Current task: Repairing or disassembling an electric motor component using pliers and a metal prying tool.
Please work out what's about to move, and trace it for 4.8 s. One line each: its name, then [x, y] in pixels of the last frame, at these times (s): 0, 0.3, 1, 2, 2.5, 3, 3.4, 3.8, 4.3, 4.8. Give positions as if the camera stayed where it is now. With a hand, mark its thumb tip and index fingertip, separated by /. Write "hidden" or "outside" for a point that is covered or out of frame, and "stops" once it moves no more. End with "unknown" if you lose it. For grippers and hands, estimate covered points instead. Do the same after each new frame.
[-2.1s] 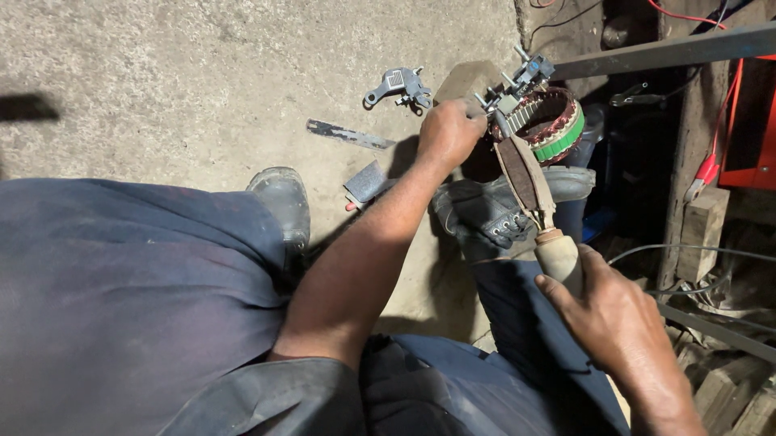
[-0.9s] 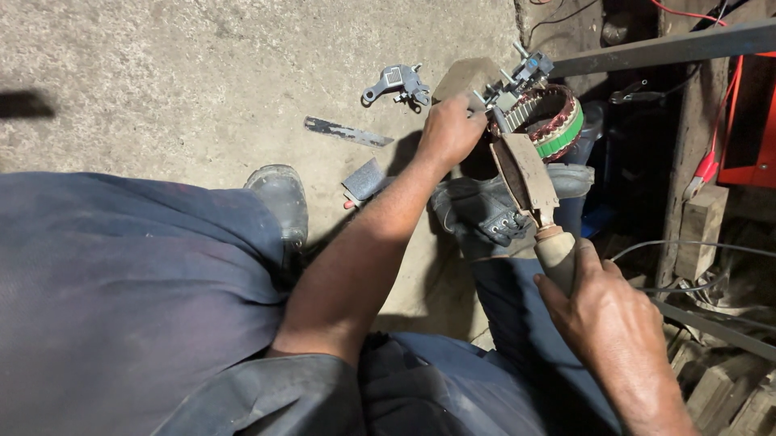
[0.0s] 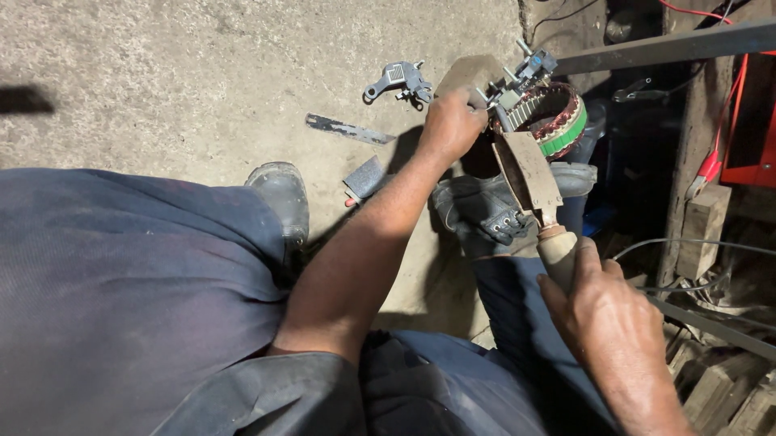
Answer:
large soldering iron with wooden handle: [541, 201] [542, 200] [541, 201] [544, 201] [543, 201] [544, 200] [546, 200] [547, 200] [557, 208] [566, 216]
left hand: [480, 109]/[481, 107] [480, 110]/[482, 108] [482, 112]/[482, 107] [474, 101]/[472, 95] [475, 100]/[476, 92] [475, 101]/[475, 93] [474, 99]/[474, 93] [473, 95]/[471, 89] [442, 63]/[439, 54] [438, 51]/[433, 43]
right hand: [540, 280]/[593, 245] [542, 279]/[594, 244] [541, 280]/[589, 244] [545, 282]/[591, 244] [543, 283]/[589, 242] [544, 280]/[592, 242] [547, 281]/[595, 243] [549, 281]/[596, 240] [557, 284]/[596, 255] [560, 288]/[599, 257]

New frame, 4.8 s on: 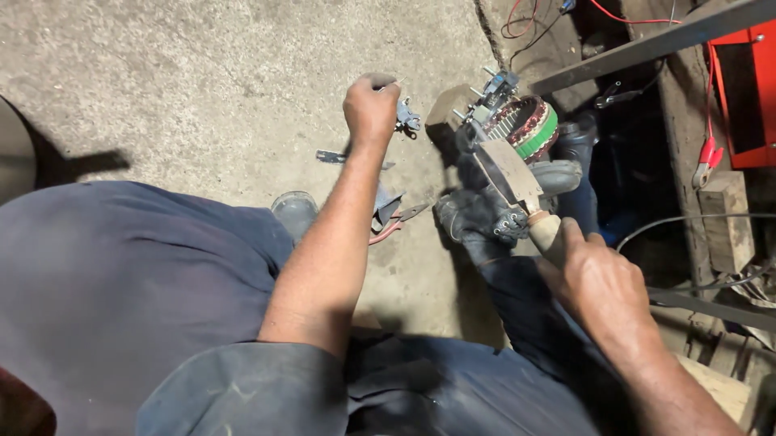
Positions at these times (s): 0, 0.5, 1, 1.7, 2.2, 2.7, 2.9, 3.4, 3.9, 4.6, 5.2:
large soldering iron with wooden handle: [529, 197] [530, 200] [528, 197] [535, 209] [620, 206] [630, 199] [638, 196] [632, 196] [634, 196] [618, 210] [619, 218]
green-banded copper stator with attached rectifier: [518, 124] [518, 124] [518, 124] [518, 124] [518, 124] [518, 124] [518, 124] [511, 119] [502, 117] [477, 122] [483, 101]
left hand: [394, 85]/[391, 80] [395, 83]/[391, 79] [395, 85]/[393, 79] [390, 83]/[387, 79] [383, 159]/[378, 154] [494, 186]/[486, 149] [504, 175]/[514, 129] [519, 170]/[522, 106] [524, 139]/[534, 101] [512, 162]/[512, 159] [466, 119]/[485, 127]
right hand: [539, 265]/[570, 230] [539, 267]/[570, 227] [538, 267]/[570, 225] [549, 282]/[580, 236] [607, 279]/[652, 249] [607, 268]/[648, 245] [610, 267]/[645, 245] [604, 267]/[638, 244] [606, 266]/[638, 245] [597, 276]/[627, 254] [598, 282]/[626, 261]

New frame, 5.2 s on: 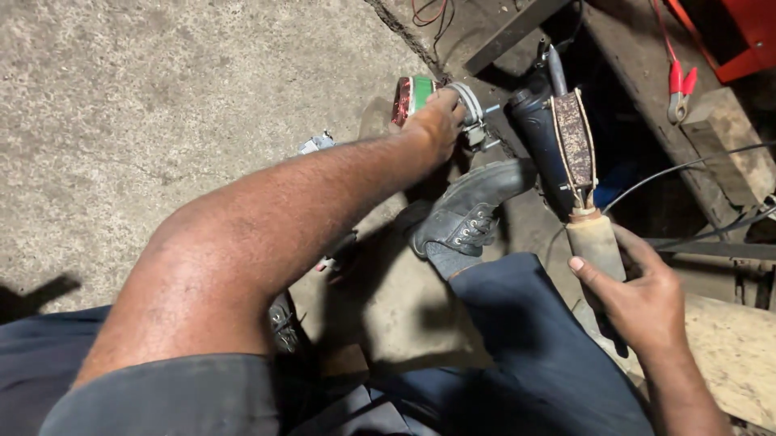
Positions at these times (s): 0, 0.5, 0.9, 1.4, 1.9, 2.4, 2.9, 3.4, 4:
large soldering iron with wooden handle: [581, 185] [582, 186] [587, 182] [583, 180] [577, 183] [576, 185] [572, 184] [571, 185] [567, 234]
green-banded copper stator with attached rectifier: [424, 102] [439, 97] [438, 93] [440, 110] [439, 98] [439, 101] [438, 105] [435, 99] [441, 102]
left hand: [395, 133]/[420, 133] [434, 149]/[428, 147] [450, 131]/[456, 126] [428, 138]/[419, 68] [443, 125]/[422, 95] [440, 133]/[424, 83] [447, 126]/[423, 85] [444, 112]/[415, 77] [450, 115]/[427, 98]
right hand: [576, 261]/[605, 228] [577, 264]/[608, 229] [576, 260]/[606, 228] [575, 259]/[605, 225] [574, 263]/[603, 228] [572, 263]/[602, 229] [570, 262]/[602, 227] [574, 267]/[608, 227] [587, 323]/[630, 277]

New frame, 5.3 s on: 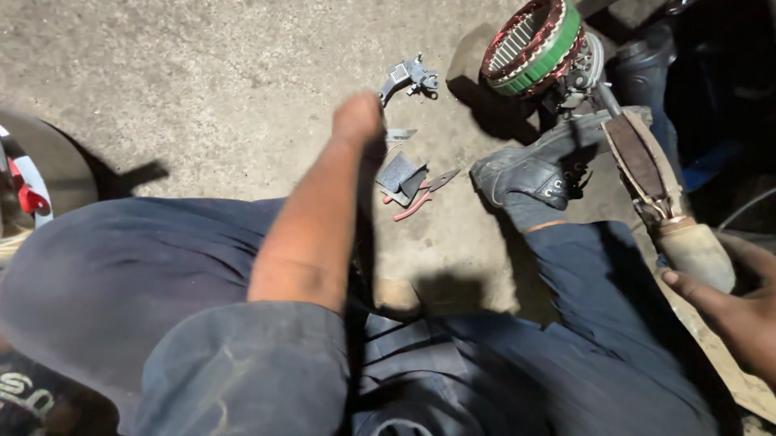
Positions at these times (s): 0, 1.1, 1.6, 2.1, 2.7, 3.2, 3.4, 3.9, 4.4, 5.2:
large soldering iron with wooden handle: [661, 196] [660, 177] [651, 180] [658, 176] [647, 179] [649, 183] [641, 183] [633, 186] [619, 171] [619, 152]
left hand: [377, 119]/[375, 115] [537, 144]/[528, 140] [534, 118]/[533, 120] [529, 134]/[527, 140] [527, 120]/[524, 114] [517, 114]/[508, 110] [520, 115]/[515, 110] [522, 104]/[521, 101] [516, 105]/[517, 103] [507, 109]/[508, 105]
right hand: [661, 277]/[694, 243] [666, 266]/[729, 227] [660, 268]/[716, 236] [667, 270]/[726, 234] [665, 269]/[726, 225] [673, 275]/[733, 223] [675, 277]/[734, 228] [659, 272]/[728, 228] [647, 252]/[709, 212] [655, 224]/[725, 184]

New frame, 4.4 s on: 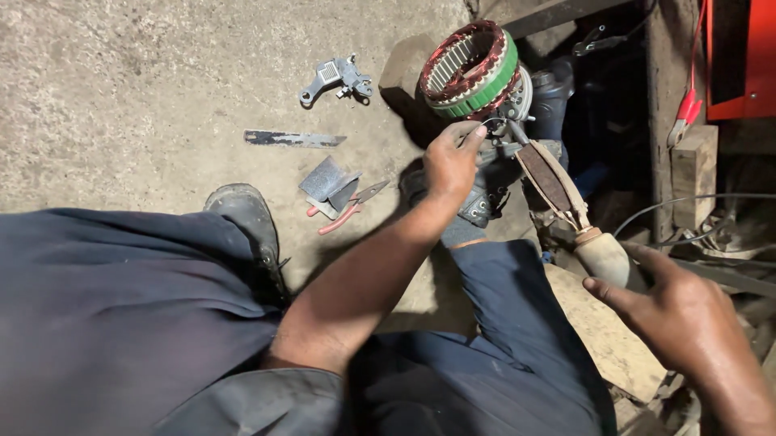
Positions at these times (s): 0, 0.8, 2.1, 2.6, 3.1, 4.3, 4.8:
large soldering iron with wooden handle: [570, 208] [568, 190] [570, 193] [570, 193] [573, 192] [577, 188] [578, 188]
right hand: [591, 286]/[633, 252] [599, 261]/[643, 229] [605, 270]/[656, 244] [605, 267]/[654, 240] [608, 265]/[661, 239] [613, 260]/[665, 227] [617, 258]/[658, 236]

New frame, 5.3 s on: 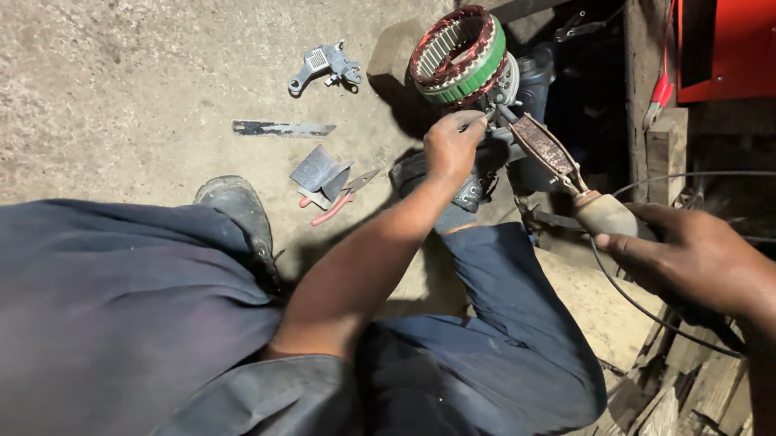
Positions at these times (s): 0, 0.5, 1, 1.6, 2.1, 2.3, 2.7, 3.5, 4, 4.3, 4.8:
right hand: [601, 244]/[631, 226] [603, 242]/[635, 221] [607, 250]/[639, 219] [595, 258]/[633, 217] [595, 264]/[629, 219] [593, 265]/[628, 216] [587, 264]/[625, 214] [582, 263]/[623, 219] stops

